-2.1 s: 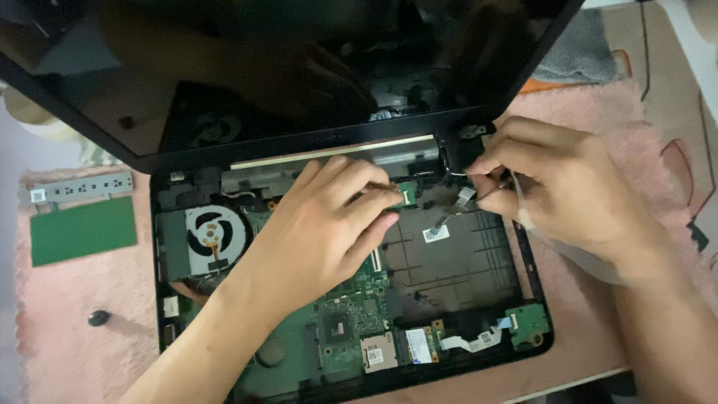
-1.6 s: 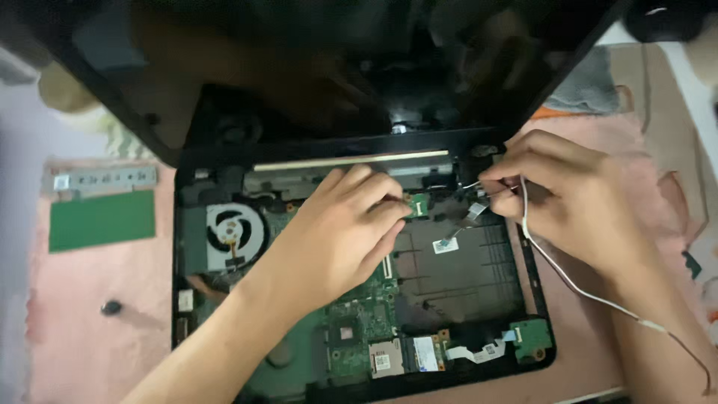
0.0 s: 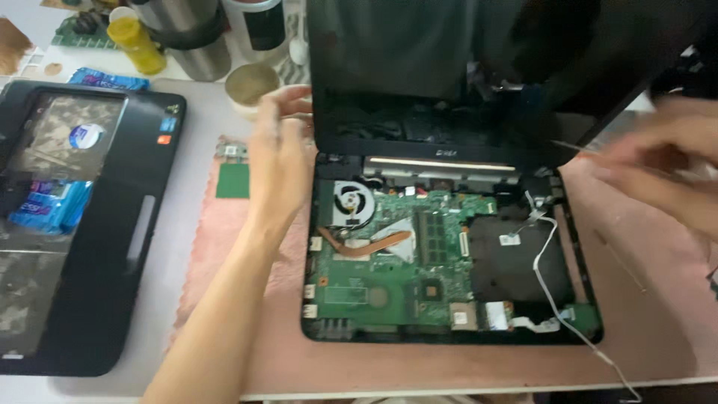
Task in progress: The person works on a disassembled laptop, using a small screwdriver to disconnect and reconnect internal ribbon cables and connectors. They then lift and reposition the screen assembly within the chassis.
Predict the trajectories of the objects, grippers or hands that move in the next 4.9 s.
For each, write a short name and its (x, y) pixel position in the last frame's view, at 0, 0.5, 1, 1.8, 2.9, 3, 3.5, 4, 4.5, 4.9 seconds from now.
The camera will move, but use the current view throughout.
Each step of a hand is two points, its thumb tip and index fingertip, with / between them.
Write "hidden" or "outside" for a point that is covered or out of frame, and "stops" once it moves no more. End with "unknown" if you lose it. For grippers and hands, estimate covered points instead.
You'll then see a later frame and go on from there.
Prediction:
small screwdriver: (583, 150) (391, 116) (377, 134) (364, 139) (365, 144) (363, 148) (354, 144) (361, 147) stops
left hand: (292, 123)/(308, 94) (340, 145)/(341, 136) (342, 143)/(332, 139) (341, 129)/(337, 102) (309, 104)/(297, 146) (312, 107)/(301, 147) (343, 141)/(331, 163) (347, 169)/(360, 164) stops
right hand: (595, 178)/(587, 177) (379, 136)/(379, 123) (373, 138)/(382, 142) (368, 145)/(362, 122) (365, 136)/(360, 125) (370, 135)/(354, 124) (363, 139)/(346, 123) (364, 148)/(356, 127) (367, 145)/(362, 123) (365, 146)/(360, 129)

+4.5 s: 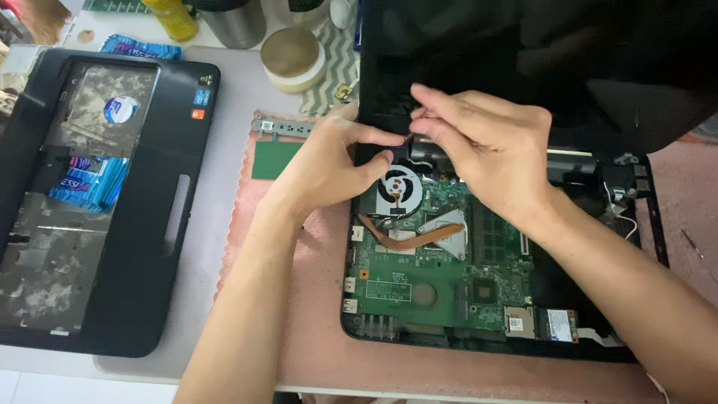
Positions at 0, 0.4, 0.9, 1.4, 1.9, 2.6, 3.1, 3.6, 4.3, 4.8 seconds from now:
small screwdriver: (413, 126) (413, 130) (416, 125) (415, 126) (420, 122) (419, 124) (483, 85) hidden hidden hidden
left hand: (389, 153)/(407, 141) (389, 151)/(408, 144) (389, 154)/(407, 143) (389, 153)/(407, 142) (386, 152)/(406, 136) (403, 139)/(407, 133) (348, 87)/(346, 83) (349, 86)/(335, 71) (392, 138)/(386, 121) (393, 118)/(390, 106)
right hand: (417, 122)/(412, 97) (414, 124)/(410, 104) (418, 118)/(414, 95) (423, 122)/(410, 96) (424, 117)/(408, 101) (428, 114)/(410, 96) (484, 92)/(474, 46) (458, 122)/(426, 135) (455, 152)/(455, 170) (453, 173)/(450, 182)

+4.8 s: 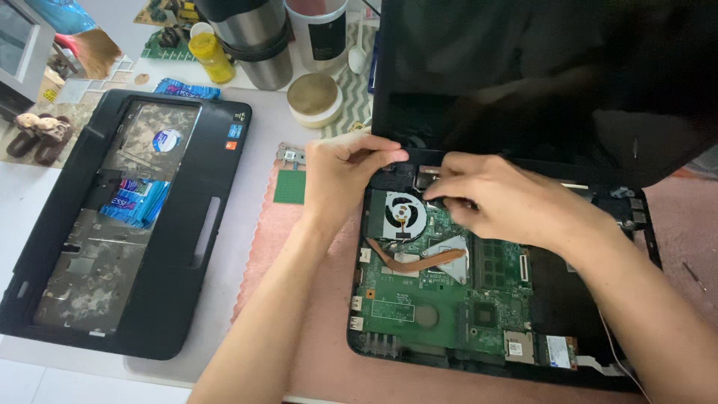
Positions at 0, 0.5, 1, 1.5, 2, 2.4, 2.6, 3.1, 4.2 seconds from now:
right hand: (456, 203)/(453, 211) (470, 204)/(448, 206) (472, 193)/(454, 201) (480, 191)/(437, 192) (466, 195)/(442, 198) (476, 195)/(439, 192) (486, 197)/(447, 198) (486, 188)/(430, 184) (477, 191)/(435, 188)

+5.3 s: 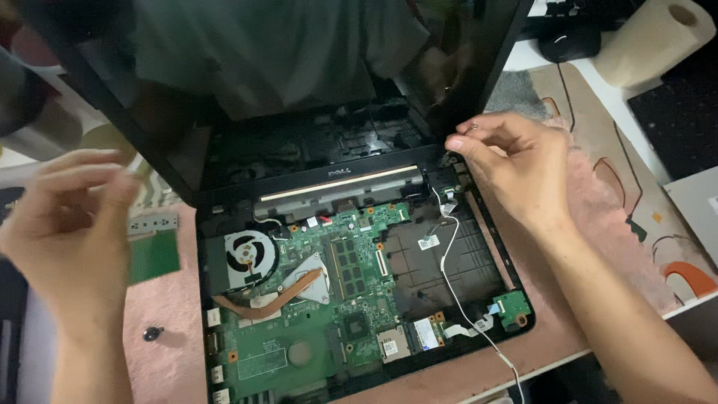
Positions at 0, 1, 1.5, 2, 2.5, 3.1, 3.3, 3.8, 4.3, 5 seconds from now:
small screwdriver: (469, 130) (459, 133) (446, 144) (455, 136) (458, 142) (455, 143) (455, 147) (459, 141) (453, 156) hidden
left hand: (136, 173)/(118, 174) (136, 179)/(143, 162) (178, 186)/(170, 222) (186, 192)/(147, 242) (115, 170)/(132, 200) (125, 168)/(149, 202) (129, 168)/(150, 204) (136, 169)/(158, 203) (137, 171)/(161, 196) (200, 189)/(169, 232)
right hand: (450, 142)/(464, 130) (441, 140)/(454, 125) (452, 139)/(442, 117) (452, 140)/(457, 111) (458, 138)/(463, 111) (456, 141)/(449, 120) (449, 145)/(456, 123) (460, 140)/(467, 101) (458, 157)/(451, 147) (435, 162)/(436, 161)

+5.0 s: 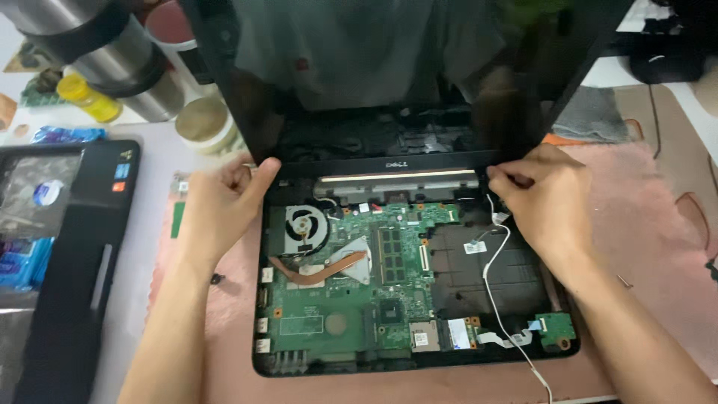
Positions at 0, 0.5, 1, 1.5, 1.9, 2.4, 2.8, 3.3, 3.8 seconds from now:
laptop screen assembly: (398, 79) (398, 75) (395, 69) (405, 70) (409, 73) (410, 68) (408, 66) (410, 56) (440, 5)
left hand: (272, 163)/(241, 196) (272, 164)/(250, 192) (264, 159)/(263, 178) (262, 154)/(248, 180) (262, 149)/(250, 183) (256, 143)/(269, 155) (258, 145)/(266, 161) (254, 143)/(258, 161) (222, 116)/(214, 157)
right hand: (494, 171)/(495, 170) (556, 138)/(550, 139) (547, 129)/(534, 129) (547, 129)/(539, 131) (547, 136)/(541, 136) (551, 134)/(541, 133) (534, 140)/(527, 138) (547, 137)/(540, 137) (623, 167)/(600, 171)

